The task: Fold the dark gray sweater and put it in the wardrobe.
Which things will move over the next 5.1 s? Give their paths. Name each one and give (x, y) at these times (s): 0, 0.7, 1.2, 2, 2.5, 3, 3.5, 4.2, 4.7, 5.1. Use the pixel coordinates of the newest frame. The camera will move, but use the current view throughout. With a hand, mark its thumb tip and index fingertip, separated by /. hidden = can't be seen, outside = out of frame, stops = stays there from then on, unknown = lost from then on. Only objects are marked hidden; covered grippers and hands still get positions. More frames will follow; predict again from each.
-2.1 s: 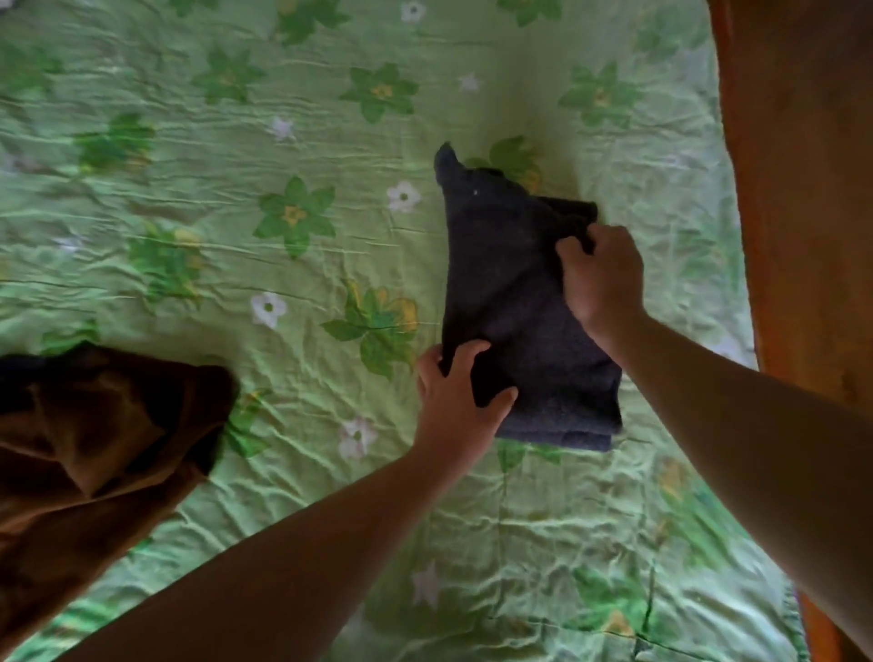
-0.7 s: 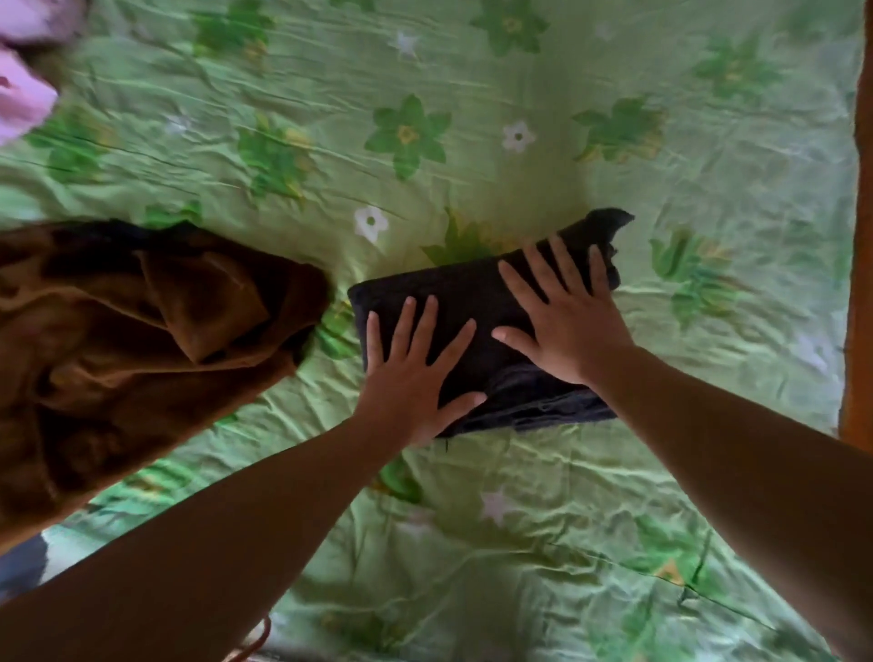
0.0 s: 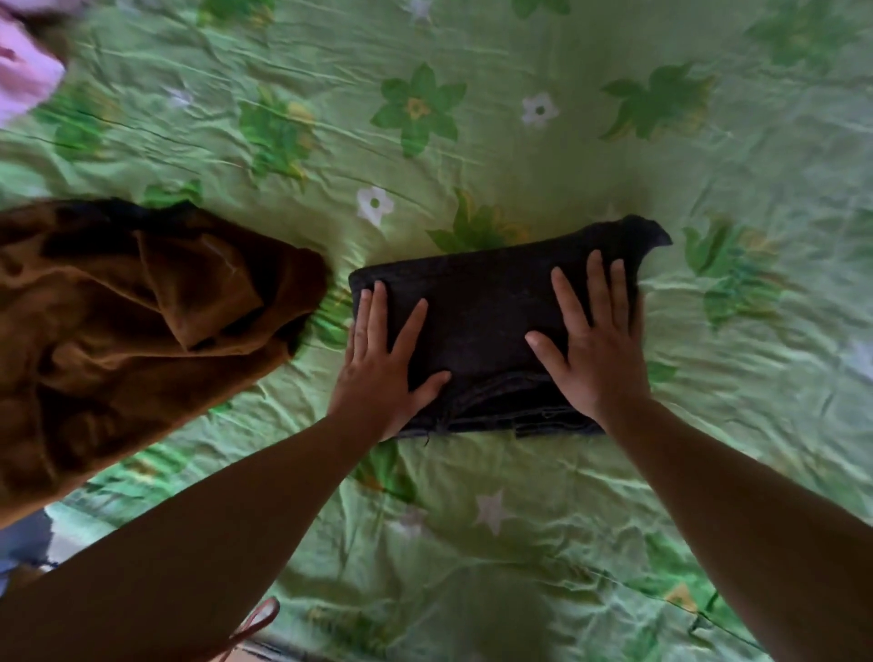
dark gray sweater: (491, 334) (492, 360) (804, 606) hidden hidden hidden hidden hidden hidden hidden
left hand: (447, 371)/(416, 301) (400, 367)/(396, 306) (308, 323)/outside unknown
right hand: (532, 331)/(559, 271) (576, 352)/(592, 315) unknown

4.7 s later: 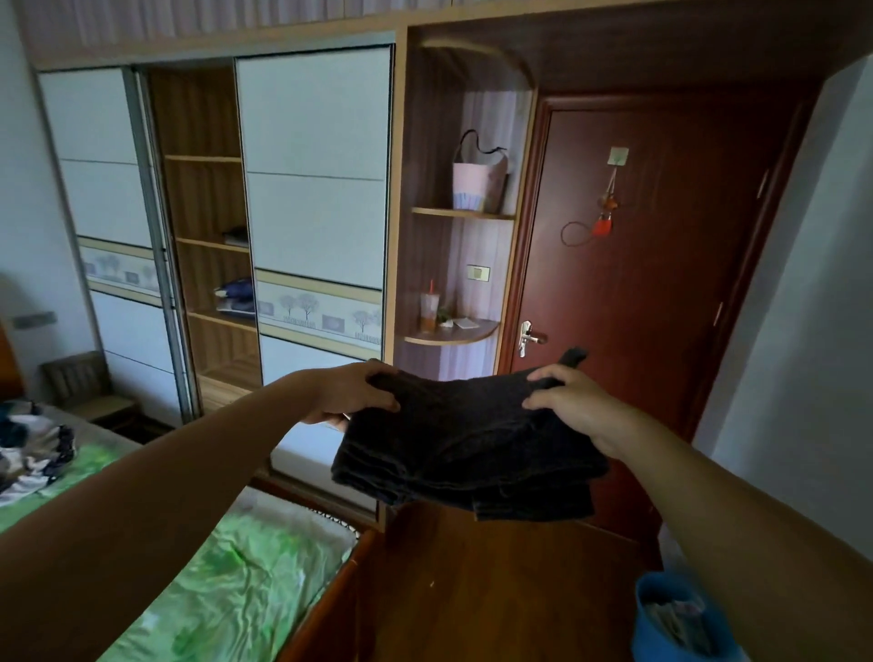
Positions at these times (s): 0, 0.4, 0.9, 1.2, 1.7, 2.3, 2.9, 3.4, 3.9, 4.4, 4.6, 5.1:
dark gray sweater: (468, 444) (447, 358) (394, 321) (345, 313) (289, 299) (217, 289) (174, 254) (167, 233) (205, 217) (224, 209) (229, 210) (238, 221)
left hand: (397, 407)/(402, 383) (391, 351)/(387, 338) (352, 316)/(343, 306) (309, 304)/(299, 296) (266, 286)/(253, 278) (193, 274)/(186, 268) (146, 239)/(139, 232) (138, 220)/(136, 215) (188, 211)/(191, 208) (225, 207)/(228, 202) (235, 206)/(237, 203) (238, 219)/(241, 220)
right hand: (520, 403)/(521, 383) (467, 339)/(466, 329) (403, 299)/(400, 291) (356, 288)/(352, 282) (305, 271)/(301, 267) (234, 260)/(230, 258) (192, 231)/(189, 228) (183, 215)/(183, 213) (225, 209)/(227, 209) (259, 208)/(260, 205) (266, 209)/(270, 207) (274, 230)/(275, 232)

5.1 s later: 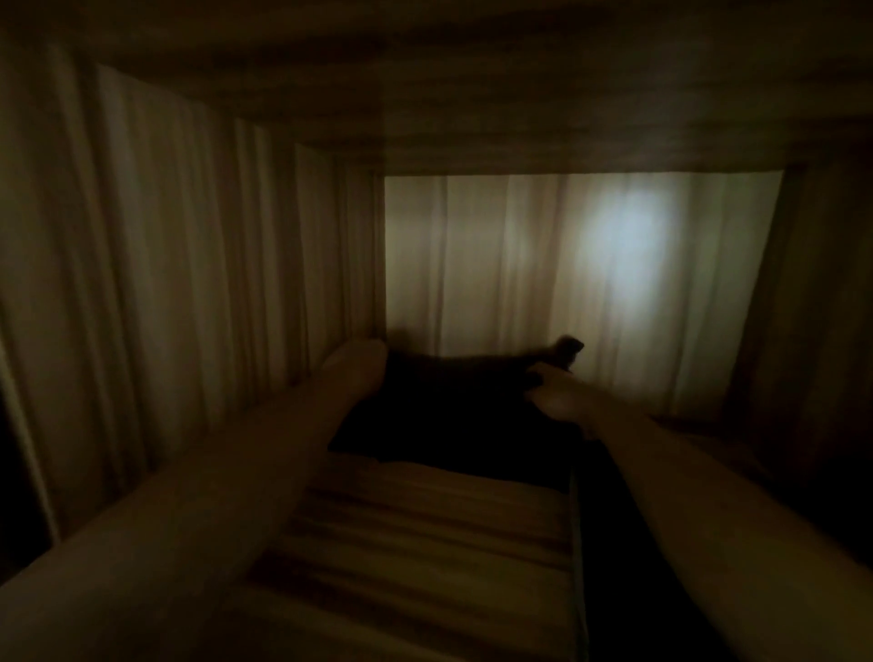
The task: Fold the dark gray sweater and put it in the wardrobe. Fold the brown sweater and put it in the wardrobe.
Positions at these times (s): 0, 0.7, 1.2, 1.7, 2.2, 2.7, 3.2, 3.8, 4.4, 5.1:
dark gray sweater: (457, 412) (461, 412) (451, 414) (370, 463) (370, 463) (370, 463) hidden hidden hidden hidden
left hand: (372, 358)/(372, 354) (414, 375)/(404, 365) (443, 409)/(420, 373) (440, 443)/(421, 401) (563, 486)/(553, 445) outside unknown
right hand: (526, 392)/(523, 397) (482, 385)/(511, 364) (467, 443)/(489, 382) (541, 456)/(550, 411) (783, 574)/(809, 537) unknown

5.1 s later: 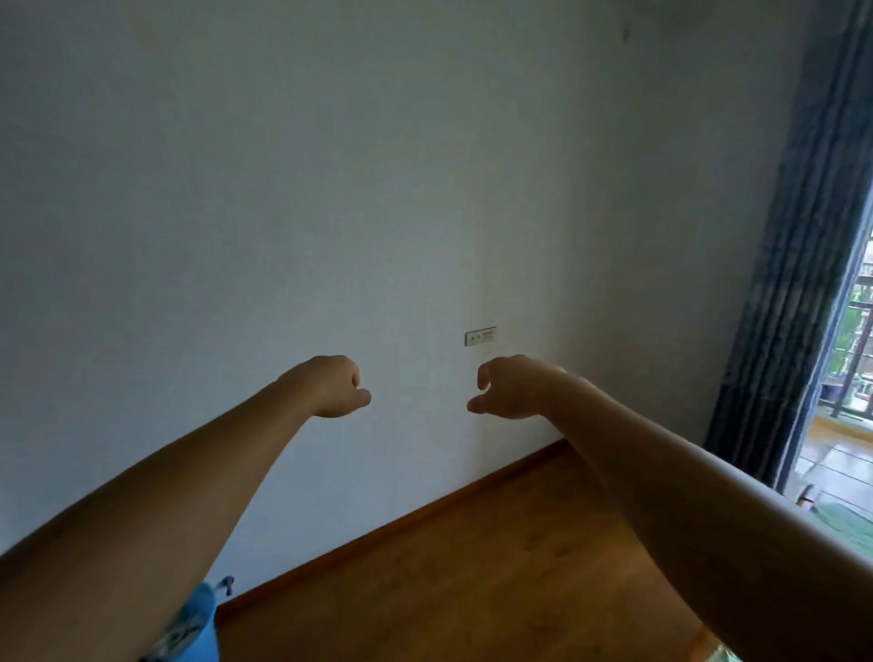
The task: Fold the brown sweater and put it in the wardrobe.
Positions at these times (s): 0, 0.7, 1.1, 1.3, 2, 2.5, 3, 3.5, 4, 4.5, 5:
left hand: (362, 393)/(349, 396) (407, 343)/(407, 342) (472, 338)/(475, 338) (520, 330)/(522, 330) (649, 303)/(649, 303) (721, 297)/(719, 300) (844, 296)/(848, 297) outside outside outside outside
right hand: (470, 402)/(484, 385) (460, 349)/(480, 346) (516, 348)/(536, 354) (565, 341)/(580, 347) (688, 314)/(703, 316) (755, 312)/(772, 314) outside outside outside outside outside

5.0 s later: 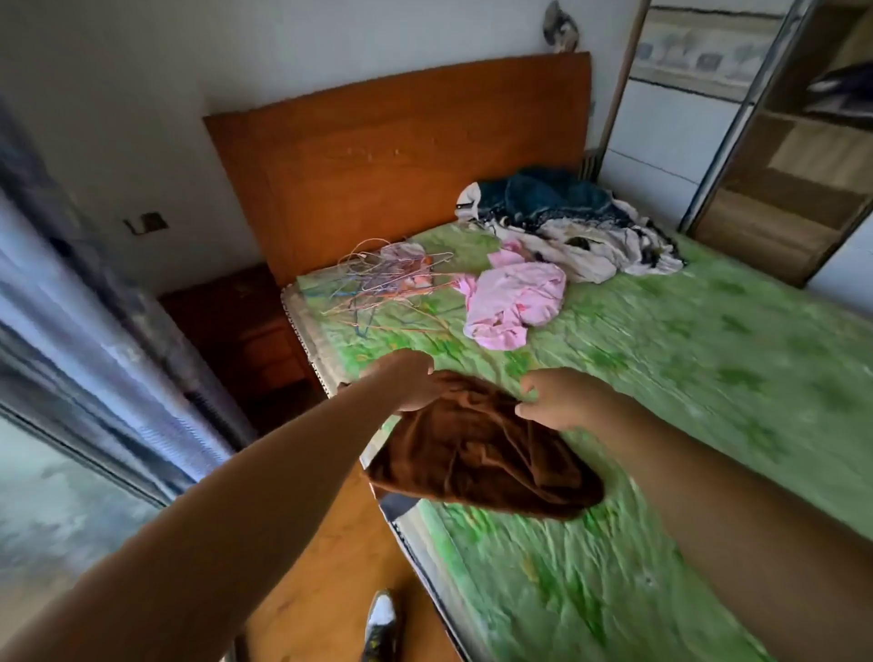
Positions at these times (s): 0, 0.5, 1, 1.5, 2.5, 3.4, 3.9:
brown sweater with gray trim: (471, 450) (471, 450) (471, 450) (478, 449) (570, 305) (861, 335) outside
left hand: (438, 382)/(430, 370) (462, 364)/(463, 359) (492, 434)/(498, 425) (500, 422)/(505, 411) (612, 239)/(619, 233) outside outside
right hand: (515, 405)/(526, 391) (516, 375)/(530, 369) (530, 459)/(546, 450) (545, 441)/(559, 448) (675, 291)/(682, 302) outside outside

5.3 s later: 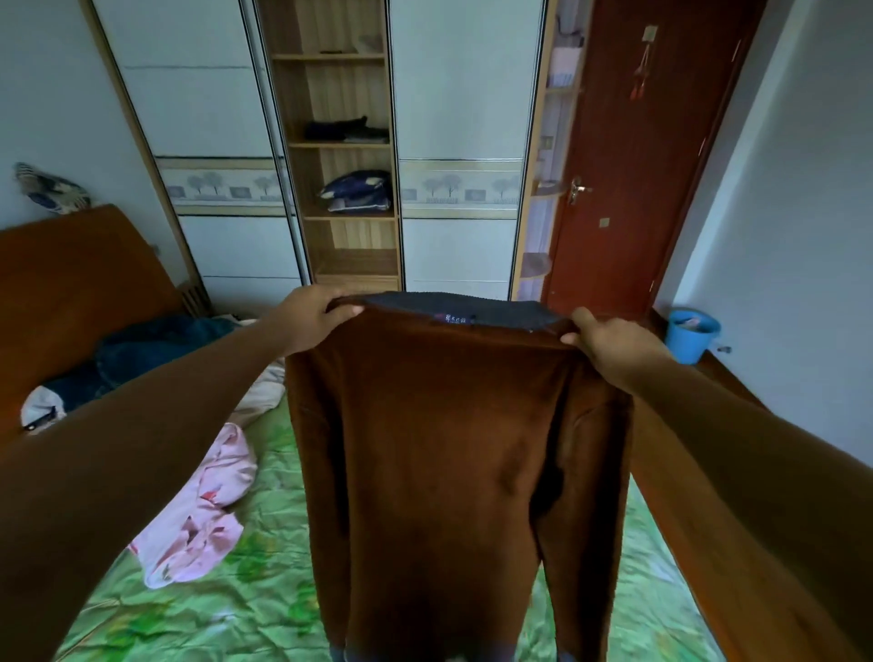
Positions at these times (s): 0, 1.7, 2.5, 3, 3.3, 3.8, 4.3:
brown sweater with gray trim: (450, 478) (453, 582) (452, 632) (452, 632) (451, 615) (454, 595) (451, 590)
left hand: (359, 305)/(358, 311) outside (416, 570)/(420, 558) (414, 518)/(405, 510) (393, 477)/(396, 474) (383, 476)/(381, 469) (436, 537)/(433, 515)
right hand: (564, 334)/(576, 329) outside (479, 571)/(478, 560) (474, 512)/(484, 506) (500, 480)/(501, 471) (520, 480)/(519, 472) (477, 534)/(483, 515)

